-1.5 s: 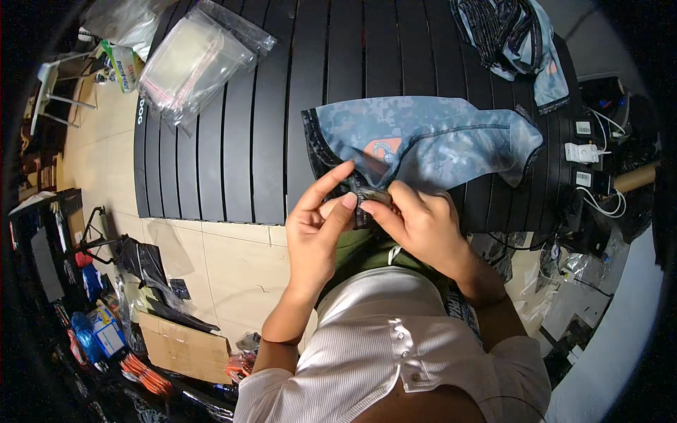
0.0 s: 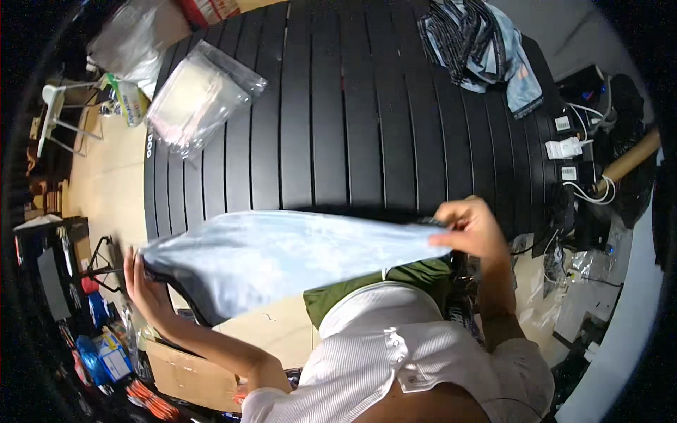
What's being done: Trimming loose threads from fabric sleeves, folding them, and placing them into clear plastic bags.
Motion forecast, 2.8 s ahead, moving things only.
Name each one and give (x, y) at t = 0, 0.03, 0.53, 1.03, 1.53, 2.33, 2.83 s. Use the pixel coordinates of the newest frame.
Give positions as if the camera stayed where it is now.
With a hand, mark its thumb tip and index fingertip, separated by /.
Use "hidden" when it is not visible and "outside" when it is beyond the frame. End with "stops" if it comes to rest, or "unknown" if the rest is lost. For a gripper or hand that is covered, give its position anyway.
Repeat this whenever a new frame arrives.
blue camouflage sleeve with orange logo: (291, 252) (293, 251) (384, 161) (382, 157) (392, 171) (369, 178) (376, 172)
red-handled thread snips: (436, 221) (446, 210) (516, 194) (505, 141) (579, 182) (536, 176) (507, 173)
left hand: (137, 263)/(129, 252) (136, 257)/(127, 245) (256, 206)/(251, 182) (260, 198)/(261, 182) (218, 236)/(208, 221) (257, 247)/(246, 219) (241, 225)/(226, 209)
right hand: (436, 241)/(439, 229) (443, 224)/(446, 213) (505, 203)/(507, 196) (490, 130)/(490, 141) (566, 174)/(565, 169) (517, 163)/(531, 157) (495, 161)/(507, 164)

